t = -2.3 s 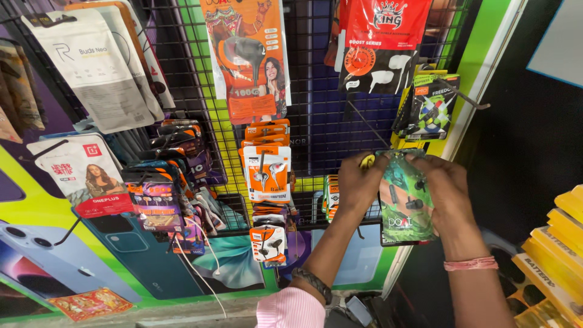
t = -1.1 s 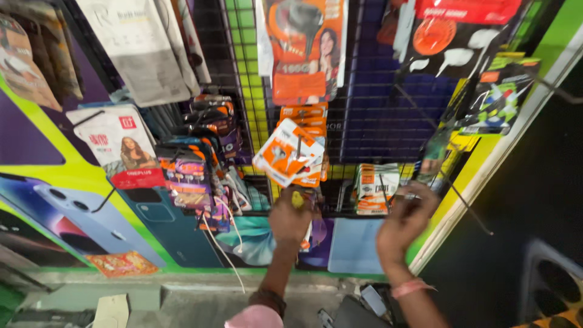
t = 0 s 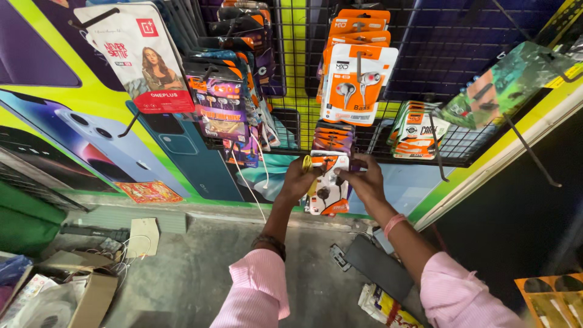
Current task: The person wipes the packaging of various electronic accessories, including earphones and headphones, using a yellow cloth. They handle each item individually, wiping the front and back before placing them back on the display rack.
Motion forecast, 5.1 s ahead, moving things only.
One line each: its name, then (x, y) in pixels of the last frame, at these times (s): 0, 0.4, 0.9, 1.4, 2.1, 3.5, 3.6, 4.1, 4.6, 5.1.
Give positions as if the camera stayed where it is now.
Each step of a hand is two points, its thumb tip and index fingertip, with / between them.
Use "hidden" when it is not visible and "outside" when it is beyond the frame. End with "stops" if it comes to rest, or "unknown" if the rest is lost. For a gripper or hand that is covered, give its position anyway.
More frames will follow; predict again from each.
yellow cloth: (307, 164) (304, 175) (301, 166) (301, 159) (300, 146) (350, 190) (345, 194) (329, 211) (314, 212) (382, 217)
white and orange packet of black earphones: (328, 185) (324, 187) (322, 201) (324, 192) (334, 182) (376, 200) (377, 201) (350, 197) (345, 197) (391, 195)
black and blue boAt earphone packet: hidden hidden (314, 235) (325, 225) (338, 220) (366, 242) (367, 242) (378, 197) (386, 201) (403, 174)
blue and white strip of ear-tip pouches: hidden hidden (312, 242) (323, 229) (342, 206) (380, 200) (380, 200) (385, 207) (386, 208) (403, 149)
left hand: (325, 169)/(324, 160) (314, 171)/(315, 166) (320, 173)/(318, 171) (307, 164)/(316, 164) (325, 145)/(321, 142) (362, 210)/(336, 164) (368, 209)/(342, 175) (342, 200)/(334, 193) (325, 197)/(318, 194) (384, 241)/(389, 217)
right hand: (338, 173)/(350, 156) (333, 180)/(341, 165) (332, 176)/(334, 172) (326, 153)/(318, 153) (350, 171)/(332, 170) (369, 200)/(372, 182) (375, 196)/(374, 182) (368, 212)/(371, 193) (379, 210)/(380, 198) (410, 196)/(389, 185)

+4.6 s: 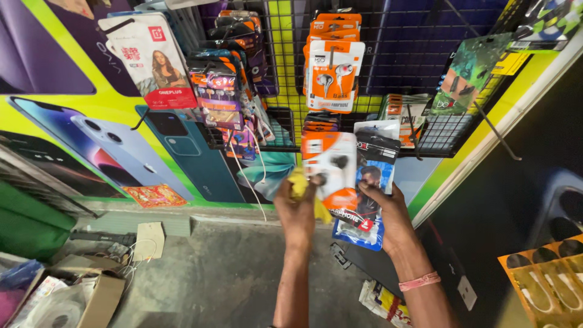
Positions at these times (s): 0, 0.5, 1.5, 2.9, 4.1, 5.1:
yellow cloth: (305, 191) (364, 190) (335, 157) (321, 169) (344, 135) (323, 219)
white and orange packet of black earphones: (330, 171) (368, 168) (367, 171) hidden hidden (340, 181)
black and blue boAt earphone packet: (371, 180) (383, 154) (383, 169) (372, 181) (362, 208) (319, 173)
blue and white strip of ear-tip pouches: (372, 187) (382, 131) (381, 132) (409, 163) (377, 188) (406, 163)
left hand: (314, 177)/(308, 175) (367, 211)/(370, 188) (357, 182)/(344, 155) (313, 175)/(322, 163) (344, 127)/(343, 122) (325, 169)/(328, 168)
right hand: (365, 188)/(366, 179) (391, 172)/(373, 166) (378, 179)/(374, 177) (381, 177)/(384, 171) (365, 197)/(361, 189) (414, 160)/(407, 153)

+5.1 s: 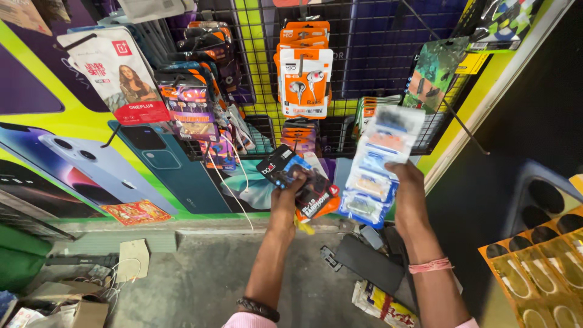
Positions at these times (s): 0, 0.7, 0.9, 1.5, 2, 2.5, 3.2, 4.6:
yellow cloth: (304, 226) (311, 216) (320, 199) (347, 148) (363, 167) (341, 178) (284, 160) (290, 139)
white and orange packet of black earphones: (319, 187) hidden hidden hidden hidden (358, 205) (356, 185) (369, 160)
black and blue boAt earphone packet: (297, 180) (302, 159) (324, 163) (307, 175) (342, 140) (339, 166) (343, 199) (347, 136)
blue and white strip of ear-tip pouches: (381, 166) (338, 177) (354, 191) (339, 213) (380, 159) (368, 155) (313, 161) (339, 197)
left hand: (303, 176)/(306, 174) (329, 178)/(332, 179) (345, 184)/(340, 174) (355, 166)/(351, 144) (371, 218)/(359, 172) (335, 199)/(335, 172) (311, 155)/(309, 149) (284, 149)/(287, 123)
right hand: (388, 162)/(382, 156) (373, 177)/(373, 158) (349, 180)/(343, 175) (346, 197)/(344, 178) (370, 159)/(363, 150) (377, 156)/(356, 157) (342, 195)/(344, 176) (341, 182)/(339, 169)

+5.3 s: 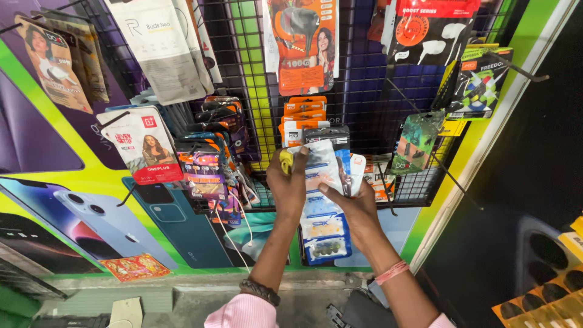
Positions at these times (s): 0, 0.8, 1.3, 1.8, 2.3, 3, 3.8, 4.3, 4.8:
yellow cloth: (286, 161) (277, 155) (276, 144) (281, 137) hidden hidden (291, 183) (281, 137) (285, 132)
white and orange packet of black earphones: (356, 171) (354, 168) (364, 185) (363, 189) (372, 193) (374, 188) (378, 181) (354, 190) (334, 185)
black and blue boAt earphone packet: (335, 155) (337, 155) (345, 176) (342, 179) (348, 182) (349, 176) (348, 181) (326, 188) (314, 192)
blue and white strip of ear-tip pouches: (322, 202) (312, 200) (303, 196) (298, 195) (298, 191) (301, 190) (311, 163) (301, 150) (283, 191)
left hand: (303, 148)/(300, 154) (297, 145)/(296, 152) (297, 138)/(282, 155) (302, 134)/(290, 137) (307, 151)/(307, 140) (307, 149)/(304, 135) (303, 140)/(304, 138) (304, 134)/(305, 131) (304, 129)/(298, 120)
right hand: (322, 189)/(324, 175) (334, 173)/(330, 171) (348, 174)/(344, 173) (348, 179)/(344, 180) (358, 181)/(355, 181) (360, 177)/(355, 177) (358, 181)/(351, 178) (339, 189)/(331, 188) (320, 189)/(315, 190)

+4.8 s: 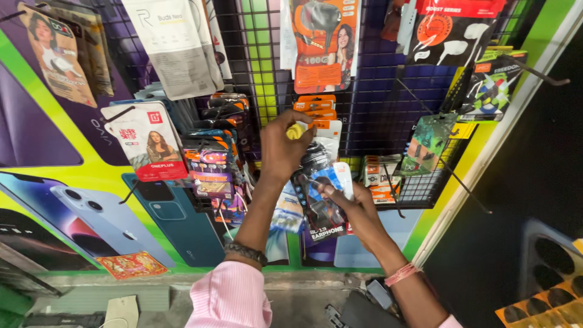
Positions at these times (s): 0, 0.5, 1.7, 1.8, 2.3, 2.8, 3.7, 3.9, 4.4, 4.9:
yellow cloth: (294, 131) (291, 139) (294, 126) (292, 139) (287, 192) (285, 138) (287, 206) (292, 203) (305, 194) (285, 193)
white and orange packet of black earphones: (343, 187) (352, 180) (374, 181) (367, 183) (352, 181) (358, 175) (319, 177) (322, 175) (349, 196) (326, 175)
black and blue boAt earphone packet: (322, 193) (326, 188) (349, 192) (343, 196) (323, 193) (311, 180) (319, 134) stops
blue and white strip of ear-tip pouches: (291, 191) (306, 191) (305, 170) (309, 198) stops
left hand: (314, 129)/(308, 120) (315, 140)/(311, 142) (310, 148)/(318, 129) (300, 145)/(305, 121) (313, 142)/(311, 141) (298, 135)/(294, 126) (303, 143)/(300, 144) (307, 142)/(302, 144) (305, 152)/(319, 147) (309, 148)/(306, 144)
right hand: (328, 190)/(322, 191) (337, 182)/(333, 186) (356, 184)/(352, 181) (349, 186)/(345, 185) (336, 181)/(332, 179) (367, 165)/(364, 160) (320, 167)/(314, 159) (322, 166)/(317, 160) (347, 171)/(325, 171) (362, 149)/(330, 161)

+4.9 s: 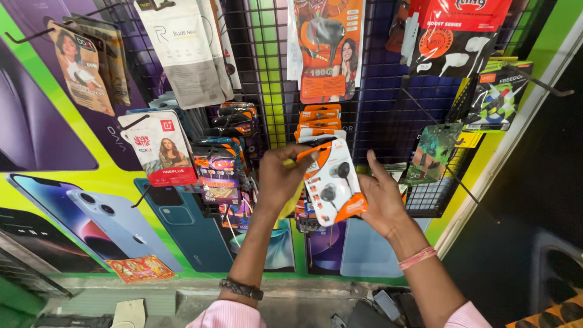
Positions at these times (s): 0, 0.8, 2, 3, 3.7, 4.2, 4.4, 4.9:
yellow cloth: (291, 199) hidden (452, 19) (465, 23) (450, 49) (473, 43) (484, 58) (472, 66)
white and orange packet of black earphones: (332, 181) (324, 162) (336, 136) stops
red and black King earphone packets: (455, 32) (455, 32) (479, 10) (476, 19) (469, 19) (475, 16) (473, 28) (475, 25)
left hand: (315, 155)/(312, 151) (310, 143)/(301, 132) outside outside (464, 12)/outside (486, 0)/outside (495, 22)/outside (494, 35)/(415, 3)
right hand: (367, 157)/(335, 168) (349, 180)/(350, 174) outside outside outside outside outside outside

